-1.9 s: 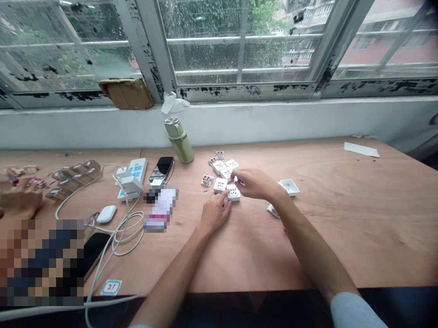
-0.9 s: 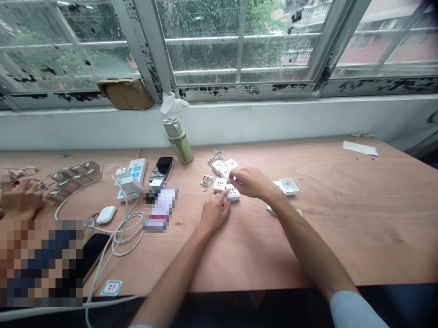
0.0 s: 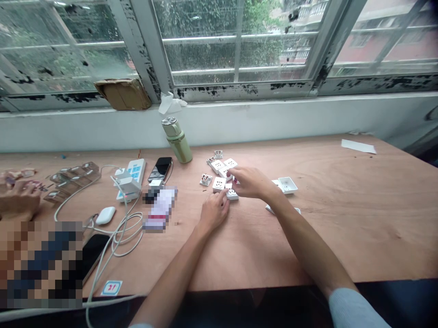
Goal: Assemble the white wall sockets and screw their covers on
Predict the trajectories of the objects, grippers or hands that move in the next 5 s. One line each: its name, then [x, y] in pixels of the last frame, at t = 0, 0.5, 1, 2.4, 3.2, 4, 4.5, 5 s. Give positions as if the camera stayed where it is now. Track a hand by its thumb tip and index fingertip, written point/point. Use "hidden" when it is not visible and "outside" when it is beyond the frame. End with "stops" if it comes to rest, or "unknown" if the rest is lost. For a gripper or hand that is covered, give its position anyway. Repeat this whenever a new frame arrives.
small screwdriver with red and clear handle: [233, 179] [233, 179] [233, 179] [232, 179] [232, 178] [242, 178] [243, 191] [242, 190]
right hand: [236, 182]/[232, 182] [236, 182]/[232, 182] [236, 181]/[232, 182] [231, 178]/[233, 181] [230, 178]/[233, 182] [244, 178]/[241, 179] [243, 191]/[243, 191] [238, 197]/[238, 193]

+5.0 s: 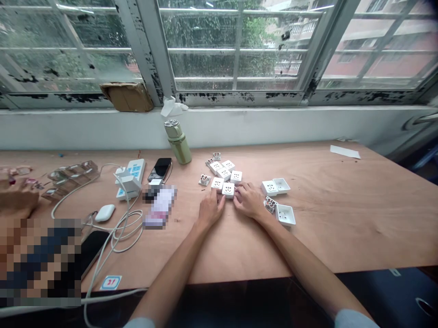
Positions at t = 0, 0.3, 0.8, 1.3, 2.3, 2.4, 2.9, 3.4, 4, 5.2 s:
small screwdriver with red and clear handle: [239, 189] [241, 189] [245, 189] [248, 189] stops
socket inner module with metal terminals: [205, 179] [205, 179] [205, 179] [205, 179] [204, 180] [202, 179] [224, 195] [228, 198] [240, 196] [241, 198]
white socket cover: [269, 188] [269, 188] [269, 188] [269, 188] [269, 188] [269, 188] [269, 188] [269, 188] [269, 188] [255, 181]
white socket back box: [281, 185] [281, 185] [281, 185] [281, 185] [281, 185] [281, 185] [281, 185] [281, 185] [281, 185] [265, 176]
white socket back box: [285, 214] [285, 214] [285, 214] [285, 214] [285, 214] [285, 214] [285, 214] [285, 214] [285, 214] [282, 205]
left hand: [224, 197]/[222, 192] [225, 196]/[224, 197] [224, 197]/[225, 196] [223, 199]/[224, 198] [207, 179]/[202, 180] [206, 178]/[201, 178] [230, 196]/[223, 198] [231, 201]/[225, 203] [238, 202]/[238, 201] [246, 203]/[238, 203]
right hand: [235, 196]/[235, 193] [234, 196]/[234, 194] [233, 196]/[233, 195] [231, 199]/[232, 201] [230, 199]/[229, 199] [230, 199]/[229, 197] [235, 194]/[232, 192] [235, 193]/[233, 193] [242, 194]/[240, 194] [252, 184]/[253, 179]

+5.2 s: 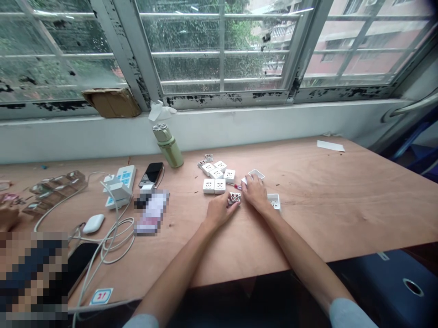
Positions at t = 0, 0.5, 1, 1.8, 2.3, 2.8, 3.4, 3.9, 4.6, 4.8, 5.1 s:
white socket cover: [247, 180] [247, 183] [242, 179] [241, 177] [239, 176] [239, 176] [240, 177] [234, 189] stops
socket inner module with metal terminals: hidden [256, 195] [248, 191] [245, 184] hidden hidden [248, 189] stops
white socket back box: [274, 201] hidden hidden hidden [263, 184] [263, 184] [261, 184] stops
left hand: [239, 203]/[231, 203] [239, 203]/[232, 203] [240, 203]/[232, 200] [239, 201]/[231, 200] [237, 199]/[230, 198] [237, 200]/[230, 198] [237, 199]/[231, 199] [229, 196]/[232, 198] stops
right hand: [244, 183]/[245, 179] [256, 197]/[264, 187] [240, 187]/[247, 177] [242, 184]/[243, 180] [240, 182]/[245, 178] [241, 181]/[245, 178] [239, 183]/[242, 179] [234, 196]/[238, 190] [232, 200]/[234, 195] stops

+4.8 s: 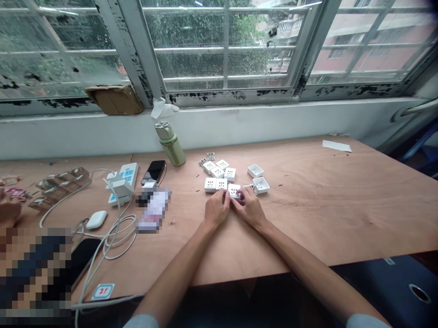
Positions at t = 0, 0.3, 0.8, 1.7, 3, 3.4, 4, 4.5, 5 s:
left hand: [228, 193]/[229, 197] [228, 194]/[229, 196] [229, 194]/[229, 197] [229, 194]/[229, 199] [228, 194]/[226, 202] [227, 194]/[226, 199] [226, 193]/[224, 196] [221, 193]/[223, 198] [225, 202]/[224, 206]

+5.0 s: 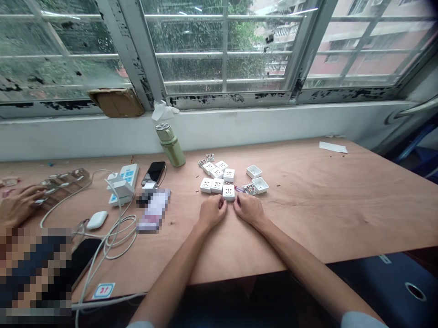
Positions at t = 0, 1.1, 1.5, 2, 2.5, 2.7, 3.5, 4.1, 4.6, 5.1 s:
left hand: [225, 202]/[223, 207] [196, 193]/[196, 192] [197, 191]/[198, 191] [222, 192]/[223, 191] [224, 191]/[224, 190] [225, 192]/[226, 190] [225, 192]/[227, 190] [229, 195]/[229, 194] [227, 197]/[230, 195] [228, 199]/[228, 191]

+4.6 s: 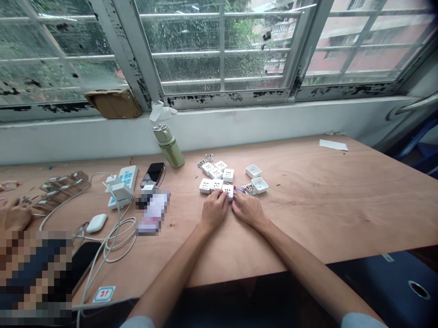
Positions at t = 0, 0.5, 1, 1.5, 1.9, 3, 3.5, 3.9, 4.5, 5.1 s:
small screwdriver with red and clear handle: [239, 190] [239, 190] [239, 190] [239, 190] [238, 187] [246, 178] [243, 180] stops
left hand: [227, 198]/[230, 195] [227, 199]/[228, 192] [225, 201]/[224, 200] [224, 202]/[223, 204] [224, 202]/[223, 203] [225, 201]/[223, 203] [225, 202]/[224, 204] [225, 201]/[224, 203] [225, 202]/[224, 203] [228, 202]/[229, 192]
right hand: [234, 201]/[233, 197] [233, 200]/[232, 193] [237, 200]/[235, 196] [237, 201]/[235, 197] [237, 191]/[238, 188] [250, 178]/[252, 168] [247, 180]/[248, 170] stops

